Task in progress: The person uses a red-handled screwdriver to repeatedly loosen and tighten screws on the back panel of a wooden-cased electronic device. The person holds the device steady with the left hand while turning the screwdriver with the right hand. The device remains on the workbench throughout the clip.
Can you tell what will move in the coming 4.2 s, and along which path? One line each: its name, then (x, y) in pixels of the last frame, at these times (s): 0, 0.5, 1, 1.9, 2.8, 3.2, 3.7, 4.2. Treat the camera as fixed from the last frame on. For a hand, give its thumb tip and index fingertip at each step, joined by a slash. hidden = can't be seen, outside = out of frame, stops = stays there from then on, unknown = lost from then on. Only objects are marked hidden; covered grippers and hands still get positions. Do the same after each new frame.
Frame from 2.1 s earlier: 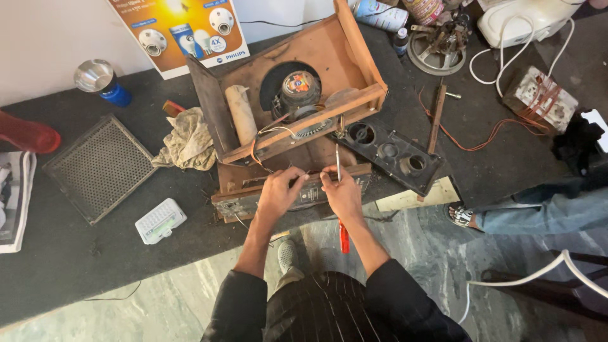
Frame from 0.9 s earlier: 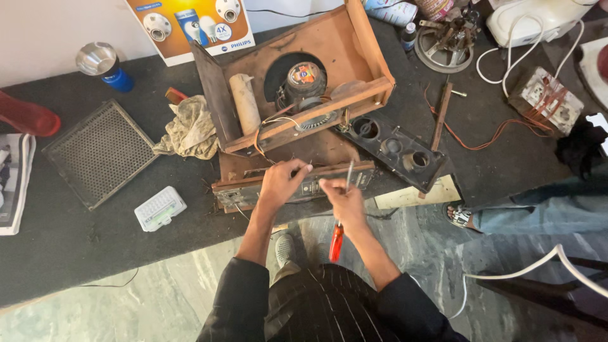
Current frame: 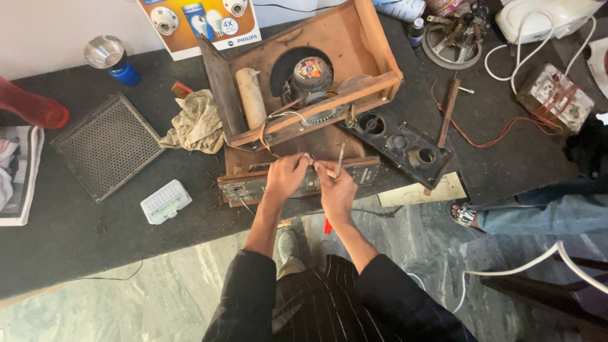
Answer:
red-handled screwdriver: (334, 188) (344, 210) (341, 207) (338, 202) (331, 207) stops
left hand: (308, 156)/(309, 160) (311, 173)/(311, 162) stops
right hand: (318, 164)/(322, 163) (325, 185)/(328, 185) (323, 185)/(324, 184) (319, 181)/(324, 181) (320, 176)/(316, 182) stops

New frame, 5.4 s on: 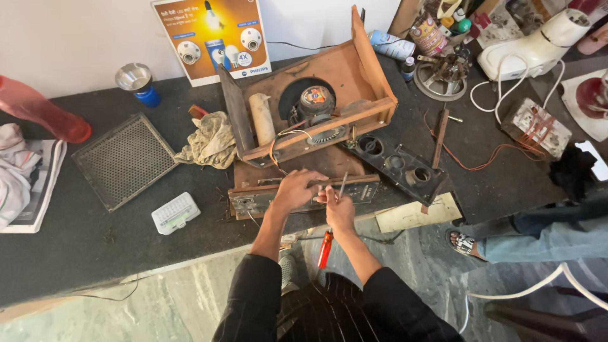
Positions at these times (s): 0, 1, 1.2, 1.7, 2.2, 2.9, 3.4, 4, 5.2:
red-handled screwdriver: (333, 219) (336, 223) (331, 231) (336, 252) (334, 251) (338, 250) stops
right hand: (326, 186)/(320, 194) (324, 188)/(333, 202) (323, 200)/(334, 208) (327, 216)/(314, 212) (331, 214)/(315, 211) (334, 214)/(321, 207) (333, 214)/(322, 209) (330, 213)/(329, 214) (329, 269)/(338, 238)

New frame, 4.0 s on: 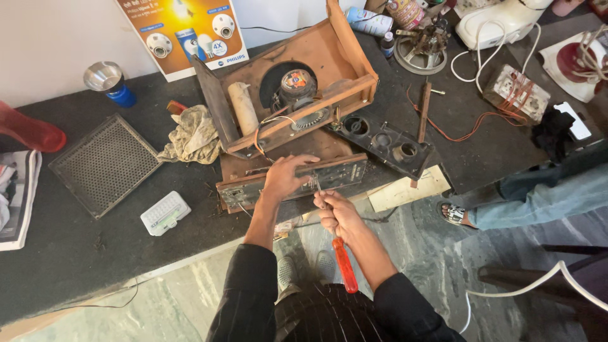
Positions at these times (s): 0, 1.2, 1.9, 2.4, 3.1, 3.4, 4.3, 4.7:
right hand: (322, 195)/(321, 196) (326, 249)/(332, 218) (331, 244)/(337, 233) (333, 249)/(339, 238) (333, 248)/(339, 240) (345, 237)/(334, 236) (338, 243)/(342, 241) (336, 243)/(343, 242)

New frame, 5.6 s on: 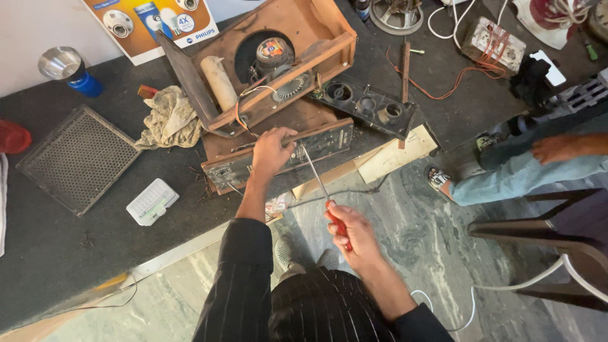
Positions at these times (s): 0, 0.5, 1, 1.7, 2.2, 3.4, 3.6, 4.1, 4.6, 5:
red-handled screwdriver: (326, 197) (326, 194) (322, 189) (324, 194) (324, 195) (326, 193) (320, 187) (305, 173) (296, 169) (293, 168)
left hand: (294, 145)/(293, 134) (292, 145)/(293, 134) (293, 144)/(294, 133) (291, 144)/(294, 133) (292, 145)/(294, 134) (292, 146)/(293, 134) (291, 146)/(293, 133) (281, 147)/(278, 142) (278, 141)/(272, 138) (272, 147)/(271, 147)
right hand: (334, 204)/(331, 207) (331, 205)/(332, 203) (321, 207)/(325, 197) (328, 199)/(322, 198) (335, 199)/(322, 198) (322, 207)/(326, 206) (316, 201)/(322, 197) (302, 186)/(306, 183) (294, 182)/(298, 179) (292, 179)/(296, 177)

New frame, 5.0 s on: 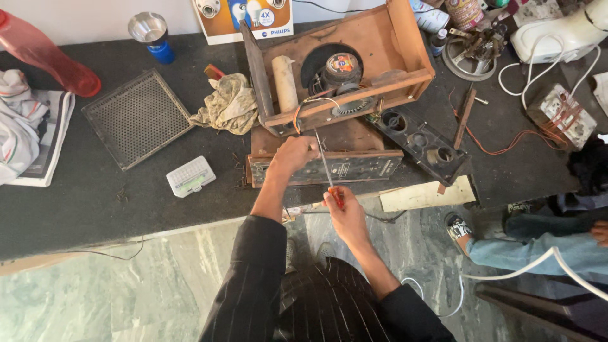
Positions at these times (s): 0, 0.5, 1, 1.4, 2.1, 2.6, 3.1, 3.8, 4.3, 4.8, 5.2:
red-handled screwdriver: (331, 182) (323, 184) (296, 190) (264, 195) (258, 204) (264, 197) (265, 201) (308, 196) (332, 221) (336, 232) (334, 232)
left hand: (315, 155)/(314, 155) (289, 146)/(289, 144) (274, 154)/(276, 149) (219, 163)/(220, 157) (231, 189)/(230, 180) (235, 183)/(228, 175) (230, 167)/(221, 164) (295, 151)/(292, 143) (305, 152)/(303, 153) (312, 156)/(312, 154) (313, 157)/(319, 156)
right hand: (326, 194)/(330, 192) (318, 196)/(323, 194) (294, 204)/(300, 202) (262, 208)/(266, 203) (262, 216)/(261, 214) (265, 214)/(265, 208) (266, 216)/(265, 210) (303, 206)/(304, 207) (330, 237)/(330, 233) (333, 247)/(334, 245) (330, 246)/(329, 242)

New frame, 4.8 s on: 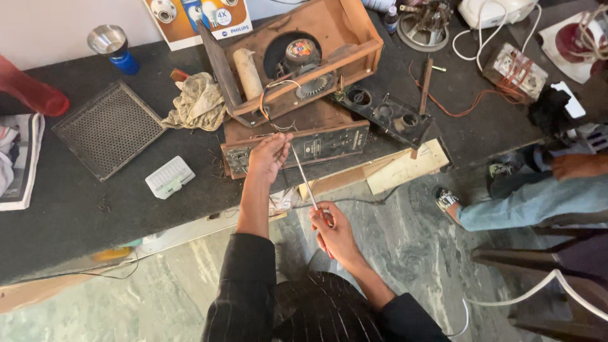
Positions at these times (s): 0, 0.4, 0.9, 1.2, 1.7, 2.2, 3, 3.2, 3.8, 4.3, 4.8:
red-handled screwdriver: (313, 199) (310, 200) (309, 199) (308, 199) (305, 199) (303, 199) (298, 195) stops
left hand: (282, 137)/(282, 135) (282, 134)/(288, 134) (282, 135)/(286, 133) (284, 135)/(287, 138) (284, 142)/(285, 146) (283, 140)/(286, 144) (270, 136)/(264, 128) (272, 142)/(275, 125) stops
right hand: (311, 213)/(313, 213) (308, 213)/(308, 211) (307, 213)/(303, 209) (306, 212)/(302, 208) (303, 209)/(299, 210) (301, 209)/(297, 210) (299, 201)/(301, 206) (300, 201)/(302, 206) (300, 199)/(292, 198) (295, 202)/(300, 200) (293, 206)/(301, 205)

